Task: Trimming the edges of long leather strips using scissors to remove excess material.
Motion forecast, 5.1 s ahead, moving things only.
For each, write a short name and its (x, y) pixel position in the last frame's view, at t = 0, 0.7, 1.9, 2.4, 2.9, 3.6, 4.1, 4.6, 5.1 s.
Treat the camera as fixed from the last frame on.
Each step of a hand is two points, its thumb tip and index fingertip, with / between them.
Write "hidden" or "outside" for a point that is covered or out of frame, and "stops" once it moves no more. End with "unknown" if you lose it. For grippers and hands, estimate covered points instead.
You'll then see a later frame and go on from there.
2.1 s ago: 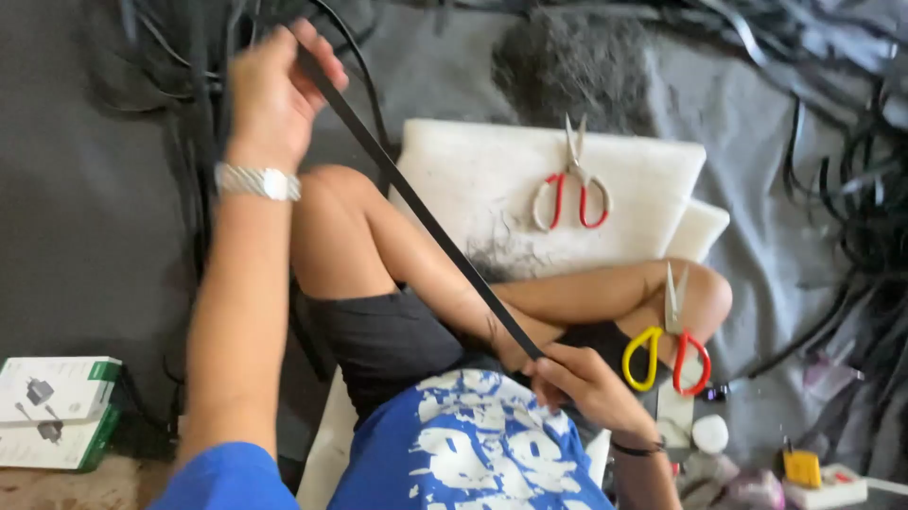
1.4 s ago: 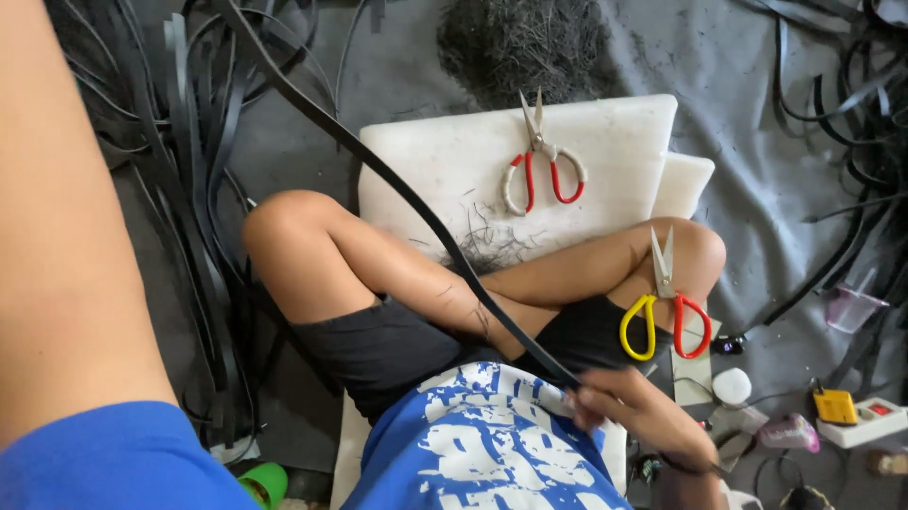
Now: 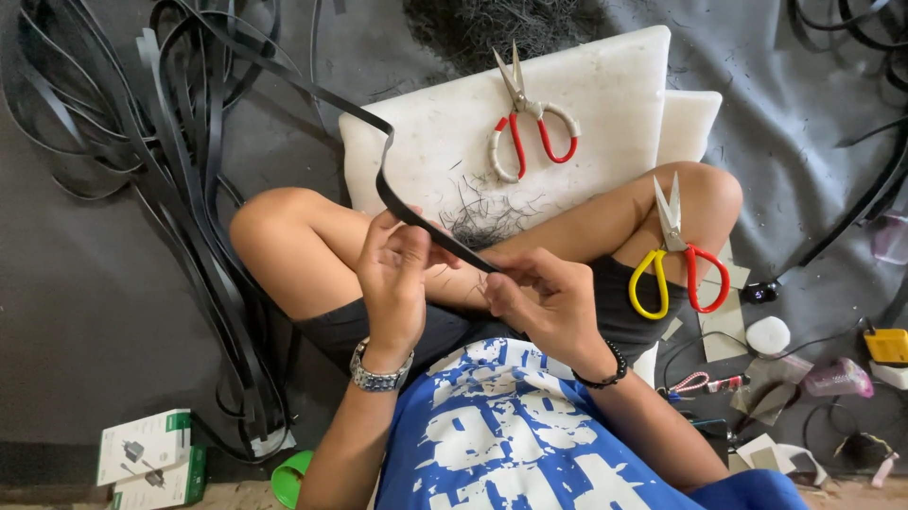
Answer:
long black leather strip: (397, 207) (405, 214) (434, 231) (443, 220) (413, 224) (439, 232) (413, 233) (392, 235) (396, 228)
left hand: (419, 227)/(419, 210) (463, 265)/(438, 227) (457, 249)/(447, 246) (456, 241)/(445, 207) (459, 249)/(441, 221) (457, 250)/(447, 220) (438, 252)/(434, 227) (456, 273)/(409, 216) (453, 265)/(412, 213)
right hand: (491, 282)/(488, 262) (495, 283)/(505, 287) (511, 290)/(500, 261) (520, 291)/(504, 257) (528, 295)/(513, 257) (530, 296)/(522, 266) (514, 289)/(517, 272) (616, 268)/(621, 257) (549, 199)/(562, 173)

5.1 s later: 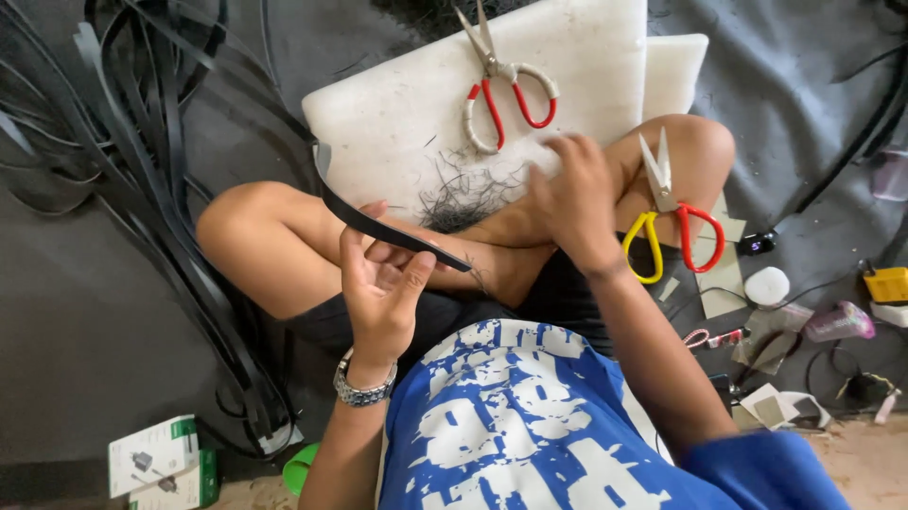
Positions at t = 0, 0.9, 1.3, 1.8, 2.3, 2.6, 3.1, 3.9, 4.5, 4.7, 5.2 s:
long black leather strip: (362, 222) (360, 227) (361, 240) (362, 240) (372, 236) (377, 235) (384, 239) (402, 242) (365, 247) (370, 245) (378, 246)
red scissors with white-wrapped handles: (498, 79) (504, 300) (499, 304) (506, 297) (512, 294) (514, 291) (514, 294) (514, 293) (508, 306) stops
left hand: (426, 255)/(378, 203) (433, 272)/(370, 200) (439, 280)/(376, 214) (438, 273)/(370, 208) (449, 277)/(384, 210) (451, 279)/(390, 208) (458, 287)/(406, 216) (474, 291)/(428, 221) (410, 271)/(383, 227) (422, 273)/(390, 223) (433, 275)/(397, 224)
right hand: (531, 170)/(543, 141) (486, 332)/(497, 273) (476, 334)/(476, 278) (482, 321)/(485, 280) (483, 323)/(486, 280) (483, 325)/(486, 277) (488, 315)/(494, 285) (485, 304)/(485, 293) (496, 317)/(496, 309) (497, 316)/(496, 300) (491, 310)/(497, 304)

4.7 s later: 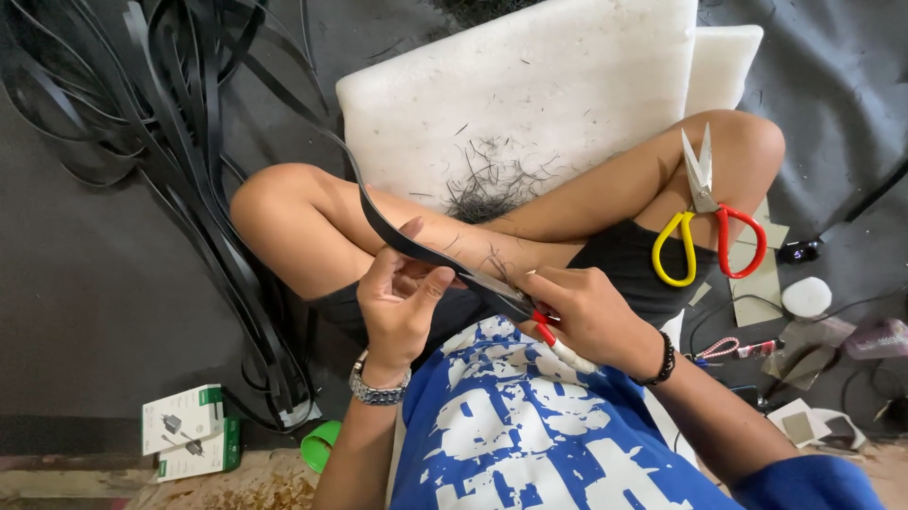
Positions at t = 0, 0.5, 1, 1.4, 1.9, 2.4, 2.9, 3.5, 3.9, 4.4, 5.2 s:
long black leather strip: (397, 241) (404, 242) (414, 243) (426, 244) (431, 246) (386, 237) (397, 235) (414, 237) (423, 238) (395, 234) (400, 237)
red scissors with white-wrapped handles: (532, 309) (531, 312) (531, 306) (531, 305) (538, 303) (549, 308) (524, 304) (523, 298) (547, 287) (561, 300) (521, 298)
left hand: (448, 271)/(418, 219) (459, 274)/(425, 221) (468, 281)/(435, 224) (481, 284)/(455, 228) (485, 284)/(466, 247) (415, 253)/(373, 196) (447, 262)/(400, 205) (465, 271)/(427, 213) (469, 272)/(436, 216) (422, 252)/(369, 195) (447, 262)/(392, 209)
right hand: (521, 318)/(520, 302) (516, 312)/(522, 306) (514, 307)/(518, 299) (512, 305)/(526, 302) (505, 304)/(516, 304) (528, 315)/(544, 311) (505, 307)/(511, 295) (508, 296)/(510, 289) (521, 285)/(521, 295) (536, 301)/(556, 315) (507, 302)/(515, 292)

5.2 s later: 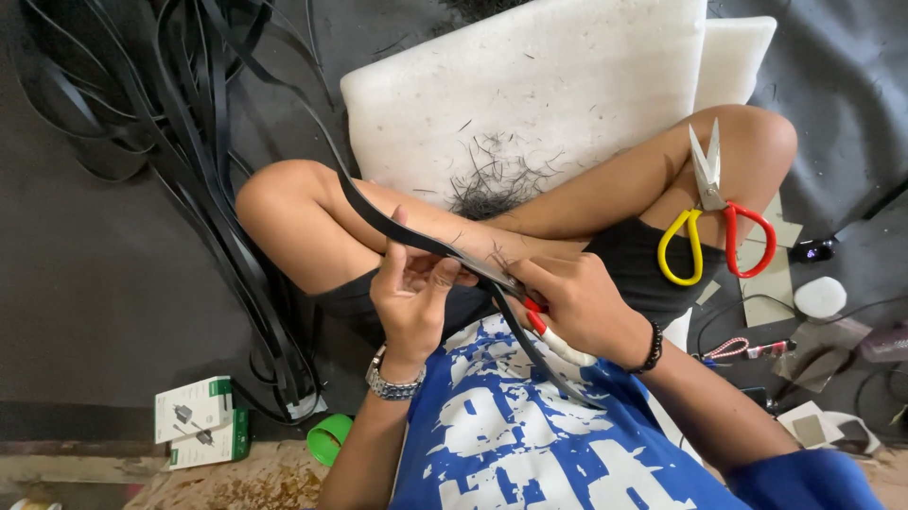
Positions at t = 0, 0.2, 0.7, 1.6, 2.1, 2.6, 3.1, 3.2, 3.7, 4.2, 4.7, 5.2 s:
long black leather strip: (403, 235) (405, 234) (415, 238) (411, 234) (405, 232) (416, 240) (425, 239) (429, 241) (403, 237) (406, 240) (416, 243) (424, 245)
red scissors with white-wrapped handles: (524, 297) (527, 296) (525, 294) (538, 302) (524, 301) (518, 297) (532, 300) (540, 296) (546, 282) (519, 304) (520, 300) (527, 297)
left hand: (450, 260)/(395, 207) (453, 262)/(397, 209) (471, 272)/(423, 213) (426, 249)/(398, 202) (441, 257)/(401, 207) (455, 268)/(416, 218) (467, 277)/(427, 224) (467, 276)/(431, 224) (411, 251)/(382, 205) (440, 265)/(426, 231) (453, 272)/(434, 233) (460, 273)/(443, 233)
right hand: (509, 301)/(518, 291) (516, 297)/(520, 288) (514, 293)/(519, 286) (508, 301)/(514, 299) (505, 307)/(516, 293) (504, 299)/(508, 284) (509, 298)/(519, 294) (510, 298)/(516, 305) (521, 279)/(524, 303) (502, 307)/(508, 291) (509, 297)/(511, 293) (506, 294)/(512, 288)

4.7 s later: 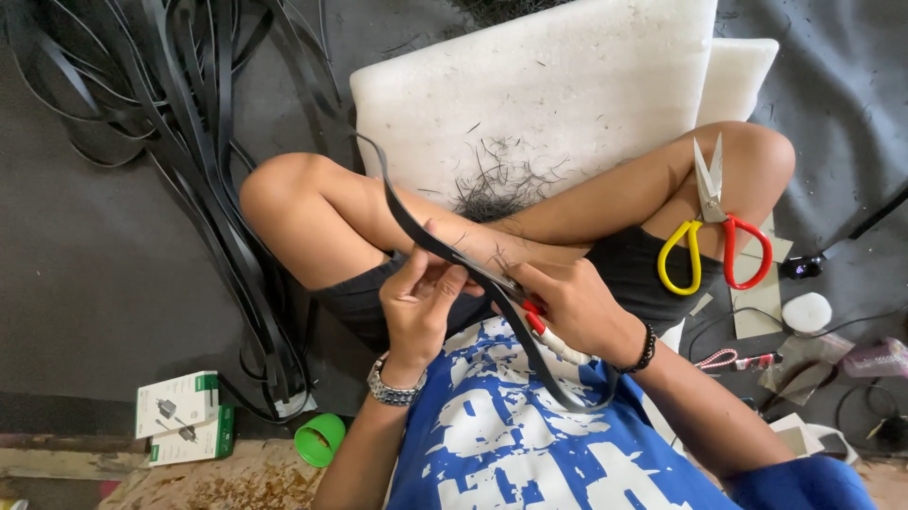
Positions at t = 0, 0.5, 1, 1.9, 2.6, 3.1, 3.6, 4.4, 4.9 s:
long black leather strip: (424, 239) (432, 242) (434, 238) (428, 242) (441, 245) (421, 240) (422, 238) (433, 241) (444, 238)
red scissors with white-wrapped handles: (525, 300) (533, 297) (544, 293) (529, 300) (535, 297) (547, 299) (526, 304) (527, 301) (545, 299)
left hand: (460, 270)/(444, 230) (467, 271)/(453, 230) (439, 250)/(431, 216) (450, 267)/(432, 232) (478, 283)/(430, 225) (423, 252)/(400, 215) (454, 269)/(422, 226) (472, 282)/(439, 235) (478, 277)/(437, 228)
right hand: (514, 296)/(517, 292) (513, 293)/(518, 288) (509, 299)/(517, 304) (523, 297)/(523, 295) (516, 289)/(526, 290) (514, 306)/(521, 318) (520, 296)/(515, 293) (522, 298)/(520, 295) (515, 305)/(532, 317)

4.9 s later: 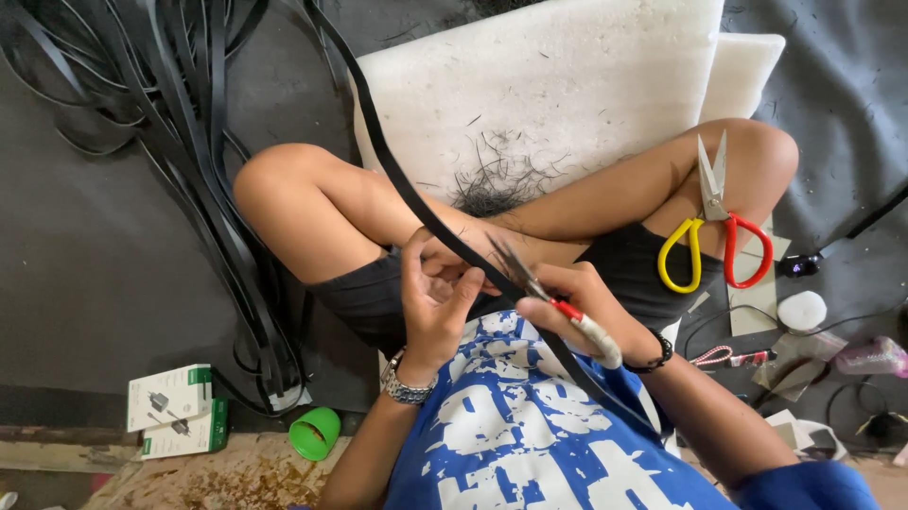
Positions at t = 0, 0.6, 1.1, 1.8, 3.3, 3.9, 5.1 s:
long black leather strip: (445, 235) (420, 235) (427, 236) (438, 238) (430, 232) (426, 235) (434, 241)
red scissors with white-wrapped handles: (548, 297) (541, 310) (525, 299) (528, 296) (528, 304) (525, 304) (539, 295)
left hand: (480, 274)/(438, 224) (423, 243)/(380, 210) (453, 259)/(414, 223) (476, 274)/(438, 230) (448, 255)/(421, 223) (447, 262)/(419, 227) (465, 277)/(438, 242)
right hand: (518, 304)/(535, 316) (521, 316)/(540, 312) (518, 297)/(521, 295) (520, 292)/(527, 293) stops

